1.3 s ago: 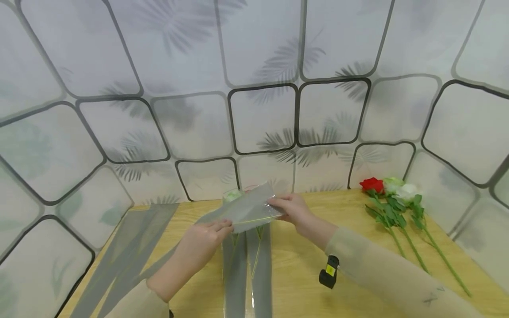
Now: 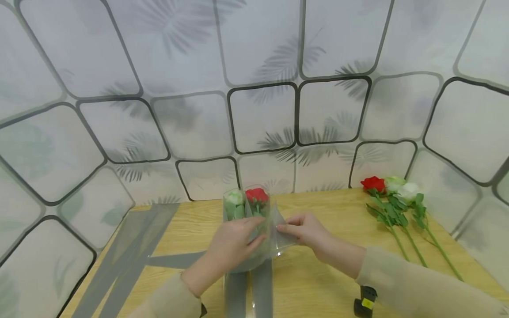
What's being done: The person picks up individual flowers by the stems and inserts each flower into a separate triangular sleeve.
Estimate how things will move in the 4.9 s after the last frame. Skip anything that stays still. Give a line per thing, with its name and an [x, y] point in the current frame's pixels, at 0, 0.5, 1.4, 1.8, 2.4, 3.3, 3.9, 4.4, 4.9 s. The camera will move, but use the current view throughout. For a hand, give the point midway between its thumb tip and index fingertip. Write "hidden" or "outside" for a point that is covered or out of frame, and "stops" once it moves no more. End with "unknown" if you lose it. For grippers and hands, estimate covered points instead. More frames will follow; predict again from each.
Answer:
grey triangular flower sleeve: [243, 263] [248, 268] [251, 260] [249, 262] [253, 250] [250, 261] stops
right hand: [276, 230] [275, 236] [279, 237] [285, 237] [292, 239] [302, 235] [337, 212] [370, 202] [385, 203]

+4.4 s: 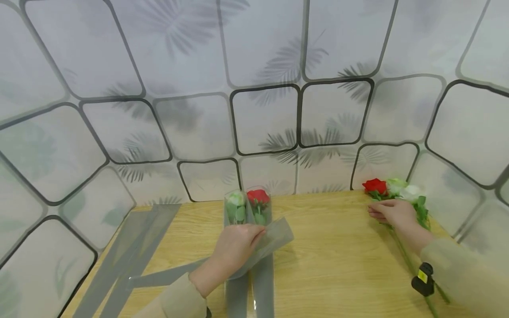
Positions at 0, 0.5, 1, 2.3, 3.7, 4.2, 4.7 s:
right hand: [372, 204] [387, 205] [389, 209] [392, 215] unknown

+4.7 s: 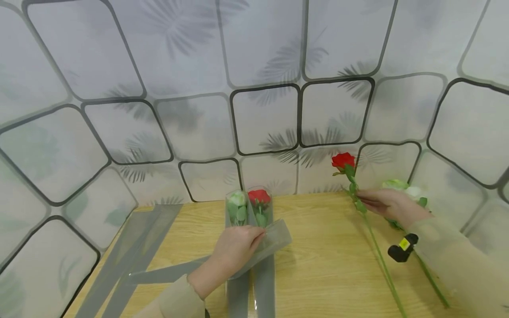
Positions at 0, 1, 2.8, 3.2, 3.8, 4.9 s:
red rose with long stem: hidden [357, 221] hidden [338, 170] [319, 181] [297, 217]
left hand: [265, 235] [265, 235] [264, 234] [267, 232] [264, 229] [268, 224]

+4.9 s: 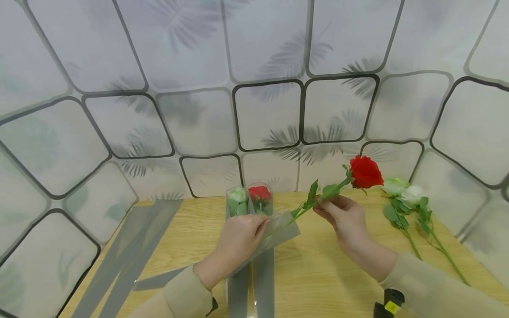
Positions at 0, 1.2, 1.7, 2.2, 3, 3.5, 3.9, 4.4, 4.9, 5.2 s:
grey triangular flower sleeve: [256, 249] [259, 246] [224, 244] [219, 247] [219, 244] [218, 244] [219, 242] [221, 240] stops
red rose with long stem: [298, 215] [281, 226] [283, 226] [279, 218] [275, 217] [271, 220] [271, 222] [274, 219] [282, 216] [280, 215]
left hand: [269, 221] [274, 221] [278, 223] [272, 216] [265, 208] [266, 210] [269, 211] [272, 210] [275, 210] [276, 210]
right hand: [321, 199] [292, 223] [285, 227] [285, 221] [331, 206] [319, 212] [308, 215] [302, 215] [294, 220] [290, 222]

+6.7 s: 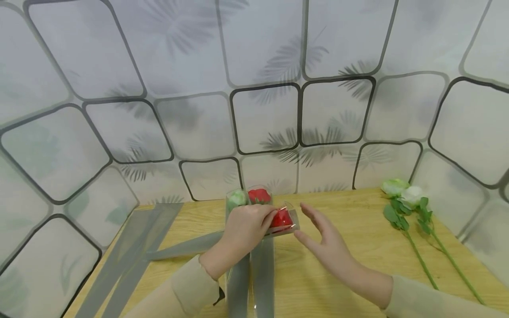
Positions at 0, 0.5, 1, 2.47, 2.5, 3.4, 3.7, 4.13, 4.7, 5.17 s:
grey triangular flower sleeve: [219, 240] [221, 238] [223, 237] [243, 243] [243, 244] [258, 255] [266, 254] [274, 253] [287, 249] [288, 255]
red rose with long stem: [278, 220] [280, 219] [285, 221] [254, 233] [254, 233] [267, 237] [272, 236] [278, 232] [286, 228] [285, 235]
left hand: [276, 213] [278, 212] [284, 215] [230, 239] [230, 240] [243, 261] [253, 259] [267, 258] [275, 251] [279, 252]
right hand: [297, 216] [290, 223] [285, 227] [298, 228] [298, 227] [301, 212] [292, 220] [292, 220] [293, 209] [293, 217]

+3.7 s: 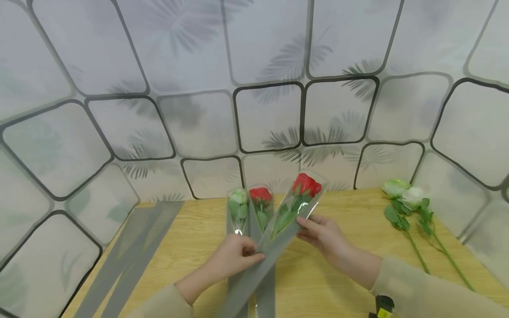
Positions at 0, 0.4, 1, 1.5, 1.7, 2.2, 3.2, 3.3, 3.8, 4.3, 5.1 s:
grey triangular flower sleeve: [268, 253] [276, 252] [289, 248] [289, 254] [288, 254] stops
red rose with long stem: [274, 235] [281, 231] [288, 227] [287, 235] [286, 235] [283, 235] [283, 236] [283, 236] [283, 237] [285, 237] [283, 242]
left hand: [255, 258] [269, 257] [277, 250] [281, 251] [280, 254] [278, 255] [276, 255] [276, 255] [274, 256] [262, 239] [218, 220]
right hand: [294, 219] [294, 219] [295, 209] [294, 217] [293, 220] [289, 221] [289, 221] [289, 221] [292, 219] [291, 209] [254, 211]

